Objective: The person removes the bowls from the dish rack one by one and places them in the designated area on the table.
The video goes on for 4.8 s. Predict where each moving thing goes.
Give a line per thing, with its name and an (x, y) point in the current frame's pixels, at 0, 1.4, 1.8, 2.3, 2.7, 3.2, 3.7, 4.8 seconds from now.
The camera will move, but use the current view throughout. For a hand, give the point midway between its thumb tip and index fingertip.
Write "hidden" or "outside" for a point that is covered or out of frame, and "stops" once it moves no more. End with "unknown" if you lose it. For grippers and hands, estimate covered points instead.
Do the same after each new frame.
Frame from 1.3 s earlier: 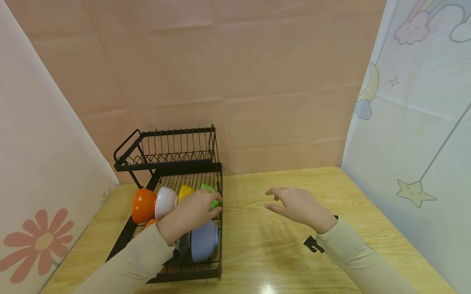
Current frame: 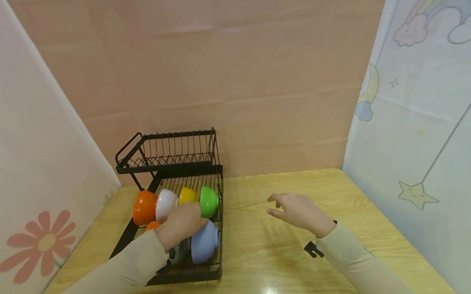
light blue plastic bowl: (205, 243) (206, 239) (205, 238) (204, 231) (216, 209) (234, 184) (247, 185) (244, 200)
left hand: (204, 224) (203, 218) (199, 218) (196, 210) (209, 190) (235, 201) (241, 207) (240, 221)
right hand: (272, 210) (272, 210) (271, 210) (271, 212) (269, 215) (272, 216) (273, 218) (278, 195)

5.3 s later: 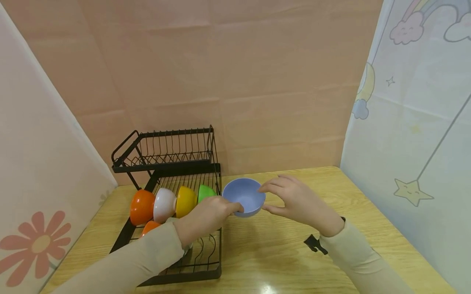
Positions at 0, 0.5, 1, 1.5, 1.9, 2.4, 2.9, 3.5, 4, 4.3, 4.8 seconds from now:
right hand: (265, 203) (260, 213) (256, 218) (255, 220) (259, 221) stops

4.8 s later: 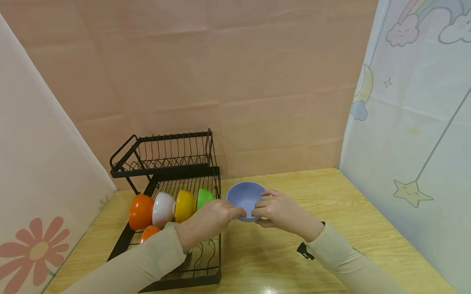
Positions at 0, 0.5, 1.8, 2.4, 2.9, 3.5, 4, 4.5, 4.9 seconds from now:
light blue plastic bowl: (246, 201) (248, 202) (247, 205) (249, 201) (255, 189) (259, 188) stops
left hand: (243, 221) (243, 215) (218, 232) (217, 237) stops
right hand: (261, 224) (261, 226) (262, 228) (261, 220) (260, 203) (265, 204) (263, 205) (259, 193) (266, 206)

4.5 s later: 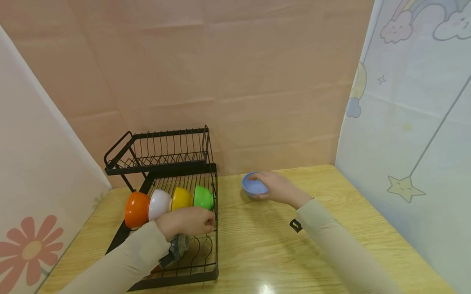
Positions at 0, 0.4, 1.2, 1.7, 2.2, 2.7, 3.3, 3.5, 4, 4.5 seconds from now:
left hand: (214, 234) (216, 235) (217, 234) (204, 207) (174, 220) (174, 228) (175, 226) (176, 226) (174, 222) (175, 222)
right hand: (256, 190) (264, 204) (271, 225) stops

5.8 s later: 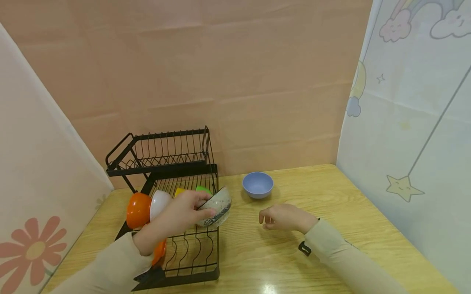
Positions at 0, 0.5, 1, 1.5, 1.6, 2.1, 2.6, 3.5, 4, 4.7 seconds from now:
grey ceramic bowl with blue pattern: (215, 208) (225, 200) (233, 208) stops
left hand: (220, 211) (229, 225) (232, 234) (233, 236) (234, 236) stops
right hand: (267, 229) (267, 228) (267, 226) (267, 226) (266, 226) (256, 195) (248, 231) stops

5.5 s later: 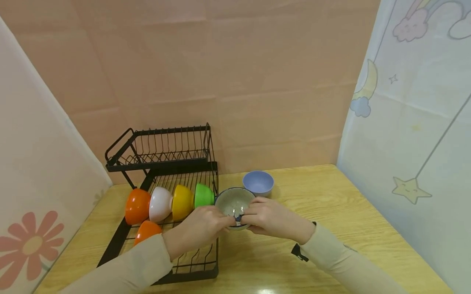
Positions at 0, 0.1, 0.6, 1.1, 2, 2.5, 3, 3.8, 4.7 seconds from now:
grey ceramic bowl with blue pattern: (236, 207) (236, 208) (236, 209) (238, 205) (242, 202) (247, 195) (255, 182) (258, 177) (257, 183)
left hand: (234, 233) (234, 233) (234, 234) (223, 195) (204, 251) (204, 252) (204, 253) (203, 250) (201, 250)
right hand: (249, 228) (249, 228) (249, 230) (254, 226) (256, 221) (259, 214) (262, 198) (261, 187) (261, 192)

